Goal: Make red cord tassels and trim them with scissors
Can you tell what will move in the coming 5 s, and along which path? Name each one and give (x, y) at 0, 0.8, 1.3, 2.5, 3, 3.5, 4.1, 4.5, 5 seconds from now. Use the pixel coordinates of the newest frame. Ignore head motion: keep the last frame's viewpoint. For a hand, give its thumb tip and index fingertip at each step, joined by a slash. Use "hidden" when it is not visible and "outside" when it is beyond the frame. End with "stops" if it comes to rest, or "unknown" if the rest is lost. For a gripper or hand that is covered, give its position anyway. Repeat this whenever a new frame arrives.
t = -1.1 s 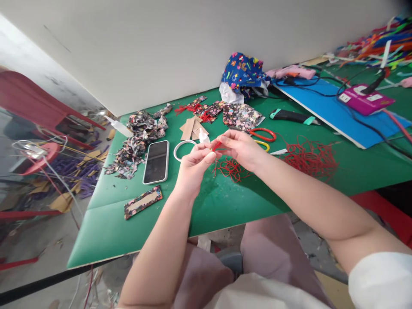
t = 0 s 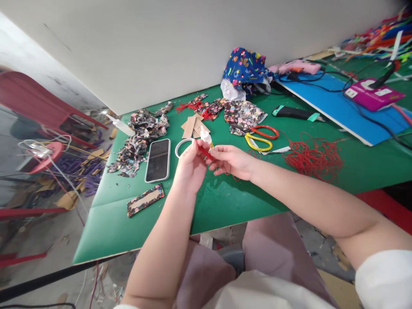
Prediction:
small bundle of red cord strands: (206, 153) (207, 156) (204, 158) (208, 155) (213, 151) (216, 150) (213, 148) (214, 148) (215, 158)
left hand: (197, 139)/(202, 144) (206, 145)/(211, 148) (204, 145)/(207, 150) (205, 153)/(207, 159) (212, 158)/(213, 164) (213, 160)/(213, 166) (208, 159)/(208, 165) (207, 159)/(207, 166) (221, 166)/(216, 140)
right hand: (209, 152)/(210, 156) (205, 158)/(202, 157) (204, 164)/(205, 167) (208, 153)/(212, 163) (210, 151)/(210, 155) (215, 142)/(215, 146) (218, 141)/(218, 140) (221, 143)/(221, 143) (218, 151)/(213, 154)

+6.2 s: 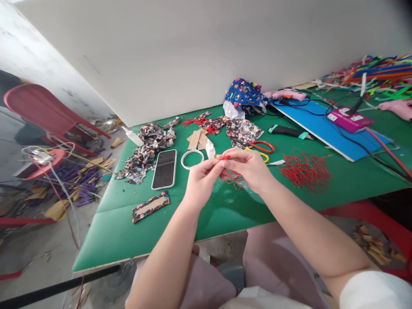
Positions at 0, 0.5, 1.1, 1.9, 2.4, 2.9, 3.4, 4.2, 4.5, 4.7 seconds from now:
small bundle of red cord strands: (224, 158) (228, 160) (244, 155) (289, 157) (264, 168) (258, 167) (258, 168) (255, 168) (264, 163) (267, 156)
left hand: (225, 162)/(230, 165) (230, 164)/(235, 168) (235, 170)/(238, 175) (235, 169)/(236, 170) (249, 158)/(246, 156) (250, 159)/(248, 153) (252, 162)/(242, 140) (249, 163)/(241, 143) (240, 167)/(239, 153) (234, 169)/(237, 162)
right hand: (222, 164)/(221, 159) (226, 162)/(229, 162) (254, 137)/(256, 140) (296, 142)/(295, 143) (261, 160)/(262, 161) (253, 164)/(253, 163) (255, 164)/(254, 163) (252, 161)/(250, 161) (257, 154)/(257, 153) (258, 147)/(258, 146)

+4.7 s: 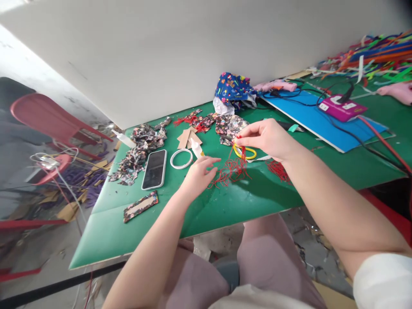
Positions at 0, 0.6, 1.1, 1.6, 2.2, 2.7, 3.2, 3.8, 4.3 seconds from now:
small bundle of red cord strands: (243, 152) (222, 163) (221, 160) (224, 159) (219, 158) (217, 163) stops
left hand: (218, 167)/(221, 160) (213, 156)/(219, 155) (205, 153)/(211, 151) (205, 155)/(208, 149) (207, 155)/(209, 157) (212, 160)/(213, 161) (210, 159)/(213, 160) (207, 156)/(209, 159) (207, 156)/(209, 159)
right hand: (233, 144)/(235, 143) (214, 156)/(216, 156) (215, 151)/(218, 150) (217, 150)/(218, 149) (216, 149)/(217, 149) (213, 157)/(211, 157) (214, 155)/(215, 157) (214, 152)/(215, 151) (212, 154)/(214, 152)

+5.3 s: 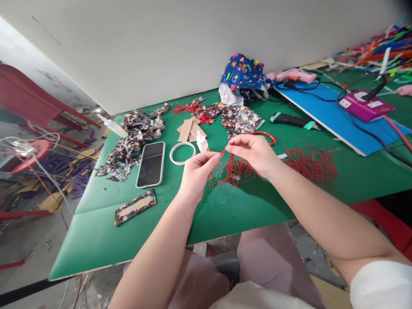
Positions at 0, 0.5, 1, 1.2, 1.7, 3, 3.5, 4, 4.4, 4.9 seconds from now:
small bundle of red cord strands: (230, 160) (231, 157) (225, 162) (225, 161) (226, 163) (228, 166) (225, 167) (223, 153) stops
left hand: (221, 155)/(221, 158) (219, 154)/(221, 158) (217, 153)/(220, 155) (218, 154)/(221, 155) (221, 155)/(223, 156) (226, 161)/(223, 144) (225, 157)/(233, 164) (221, 159)/(228, 165) (224, 161)/(228, 170) (223, 161)/(228, 166)
right hand: (227, 150)/(227, 149) (228, 146)/(229, 145) (222, 157)/(222, 154) (222, 157)/(224, 154) (222, 158)/(224, 154) (225, 159)/(226, 156) (225, 159)/(226, 155) (225, 164)/(222, 131) (221, 160)/(221, 157) (225, 151)/(224, 152)

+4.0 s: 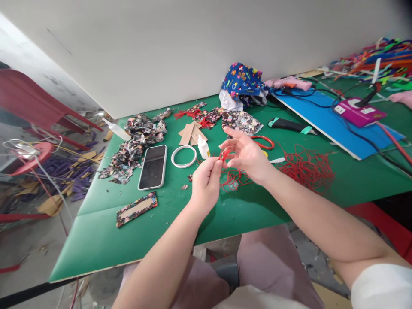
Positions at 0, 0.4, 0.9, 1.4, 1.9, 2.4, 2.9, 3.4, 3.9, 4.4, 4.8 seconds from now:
left hand: (221, 162)/(227, 168) (224, 164)/(228, 173) (223, 164)/(228, 169) (218, 160)/(225, 165) (221, 164)/(228, 166) (218, 162)/(225, 167) (222, 163)/(225, 173) (222, 162)/(227, 150) (223, 161)/(227, 163) (220, 162)/(225, 164) (218, 161)/(224, 163)
right hand: (225, 166)/(222, 136) (221, 163)/(221, 160) (225, 155)/(224, 156) (229, 156)/(228, 153) (227, 158)/(225, 159) (231, 150)/(226, 148) (222, 161)/(220, 159) (221, 158)/(221, 159) (224, 156)/(222, 157) (223, 160)/(222, 158) (225, 157)/(221, 156)

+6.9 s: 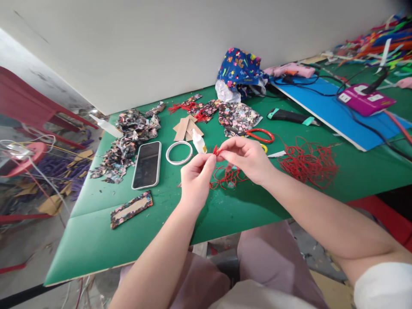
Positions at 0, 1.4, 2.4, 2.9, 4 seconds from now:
right hand: (221, 153)/(219, 153) (228, 141)/(225, 145) (223, 152)/(220, 154) (218, 157)/(217, 153) (219, 154)/(219, 154)

